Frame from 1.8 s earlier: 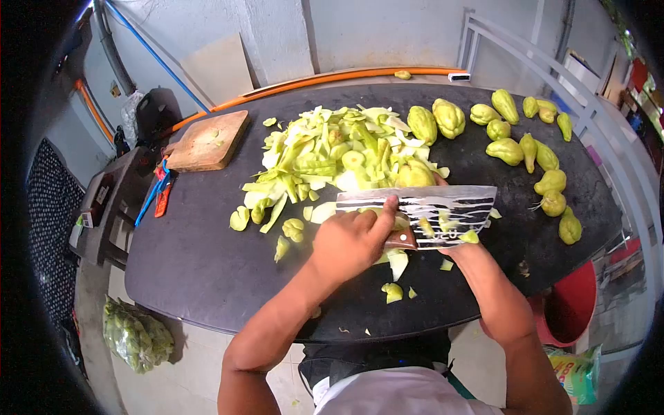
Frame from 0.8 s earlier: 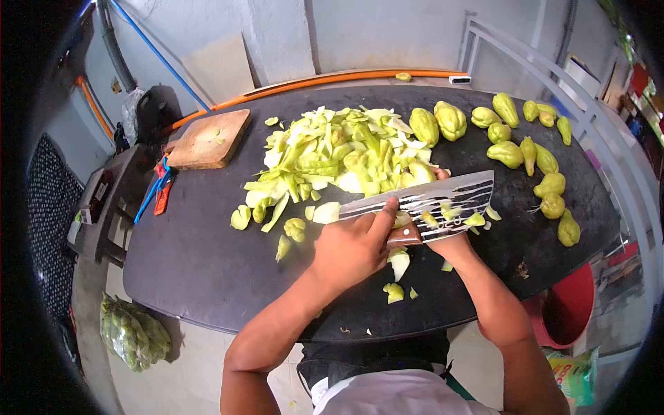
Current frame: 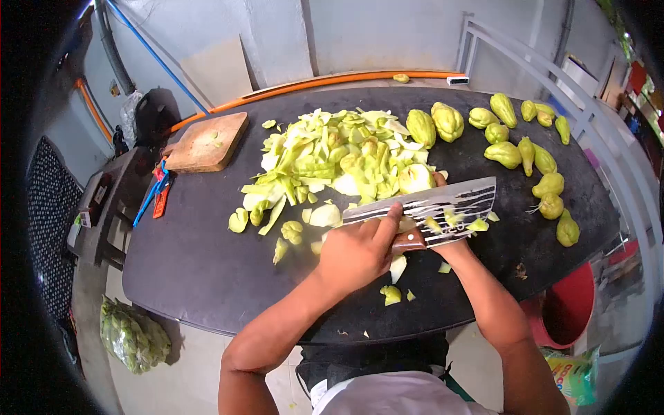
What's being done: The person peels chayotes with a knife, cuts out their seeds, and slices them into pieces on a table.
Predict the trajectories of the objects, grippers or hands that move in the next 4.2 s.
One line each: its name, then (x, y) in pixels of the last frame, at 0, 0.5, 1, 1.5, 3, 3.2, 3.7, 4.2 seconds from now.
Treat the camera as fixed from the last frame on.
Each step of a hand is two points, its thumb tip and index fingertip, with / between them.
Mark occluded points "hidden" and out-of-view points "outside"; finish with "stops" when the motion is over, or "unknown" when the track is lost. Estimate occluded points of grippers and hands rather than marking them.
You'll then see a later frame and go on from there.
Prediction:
cleaver with wooden handle: (427, 212) (409, 202) (342, 158) (378, 168) (431, 228) (430, 228) (431, 233) (423, 230)
partly peeled chayote: (417, 182) (413, 180) (427, 181) (431, 179) (421, 191) stops
left hand: (394, 245)/(397, 202) (376, 228)/(378, 195) (319, 194)/(311, 190) (350, 209)/(340, 202) (413, 263)/(416, 211) (413, 264)/(415, 211) (414, 269)/(413, 214) (406, 269)/(404, 209)
right hand: (403, 212)/(419, 179) (403, 206)/(411, 186) (411, 196)/(422, 174) (446, 161)/(427, 167) (433, 166)/(407, 169) (432, 168)/(403, 168) (434, 169)/(411, 173) (424, 181)/(408, 182)

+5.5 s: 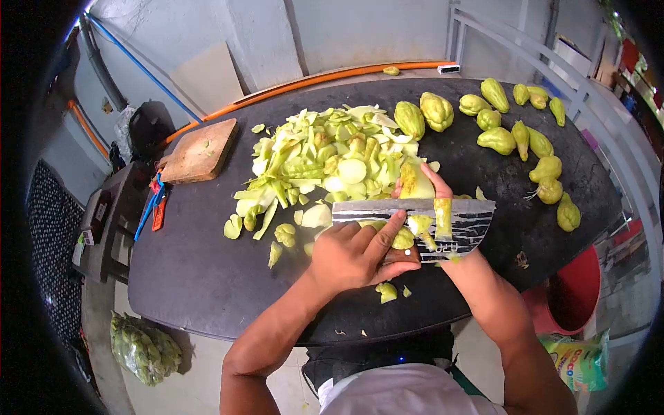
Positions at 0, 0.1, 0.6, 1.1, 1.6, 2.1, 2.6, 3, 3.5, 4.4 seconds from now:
cleaver with wooden handle: (420, 227) (414, 219) (397, 200) (365, 179) (421, 227) (395, 204) (365, 175) (421, 227) (416, 227) (381, 185)
partly peeled chayote: (416, 185) (415, 183) (409, 178) (411, 195) (415, 183) (412, 179) (410, 191) (418, 183) (413, 183) (411, 199)
left hand: (406, 264)/(401, 211) (400, 258)/(392, 203) (386, 245)/(368, 190) (358, 214)/(340, 180) (409, 265)/(403, 213) (384, 246)/(369, 199) (352, 209)/(338, 179) (406, 265)/(400, 210) (397, 264)/(392, 207) (362, 222)/(348, 188)

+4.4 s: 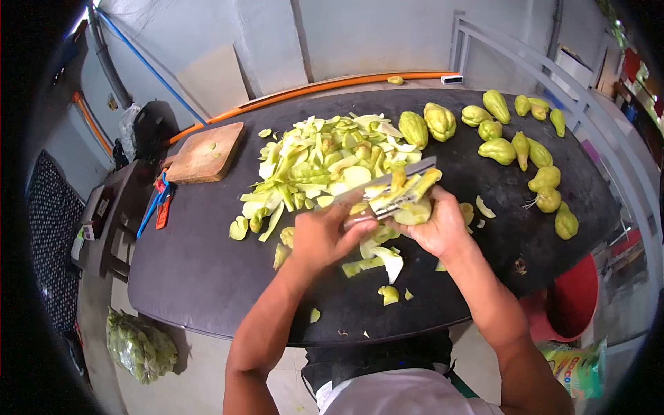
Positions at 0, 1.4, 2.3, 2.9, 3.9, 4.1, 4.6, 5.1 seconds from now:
cleaver with wooden handle: (386, 191) (427, 231) (427, 234) (340, 151) (427, 235) (426, 236) (397, 205) (423, 233)
partly peeled chayote: (414, 205) (424, 190) (426, 192) (421, 191) (422, 192) (421, 192) (413, 193) (424, 194)
left hand: (367, 226)/(355, 193) (408, 268)/(404, 216) (407, 272)/(402, 220) (343, 192)/(338, 210) (415, 272)/(410, 216) (413, 270)/(407, 214) (386, 245)/(369, 194) (409, 270)/(404, 217)
right hand: (429, 176)/(404, 173) (434, 178)/(411, 167) (446, 174)/(416, 167) (433, 165)/(414, 167) (421, 192)/(417, 177) (421, 187)/(411, 174) (434, 184)/(412, 176) (435, 178)/(415, 184)

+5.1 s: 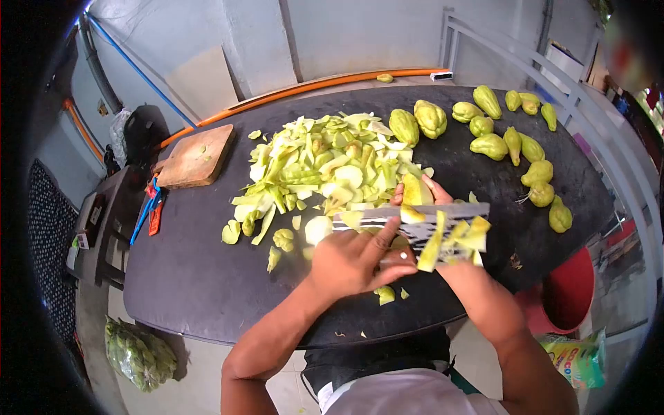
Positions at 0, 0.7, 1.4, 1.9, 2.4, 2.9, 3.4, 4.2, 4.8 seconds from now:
cleaver with wooden handle: (417, 231) (410, 217) (411, 223) (422, 239) (417, 235) (390, 203) (421, 236) (415, 236) (363, 185)
left hand: (404, 269)/(397, 216) (397, 260)/(386, 205) (399, 265)/(390, 211) (403, 275)/(404, 220) (398, 270)/(396, 217) (374, 240)/(363, 192) (401, 272)/(399, 221) (395, 269)/(392, 216) (354, 219)/(336, 185)
right hand: (427, 176)/(407, 182) (426, 175)/(403, 177) (433, 179)/(407, 176) (424, 176)/(403, 184) (424, 168)/(399, 167) (433, 181)/(407, 173) (433, 173)/(404, 171) (431, 175)/(405, 173) (423, 172)/(398, 168)

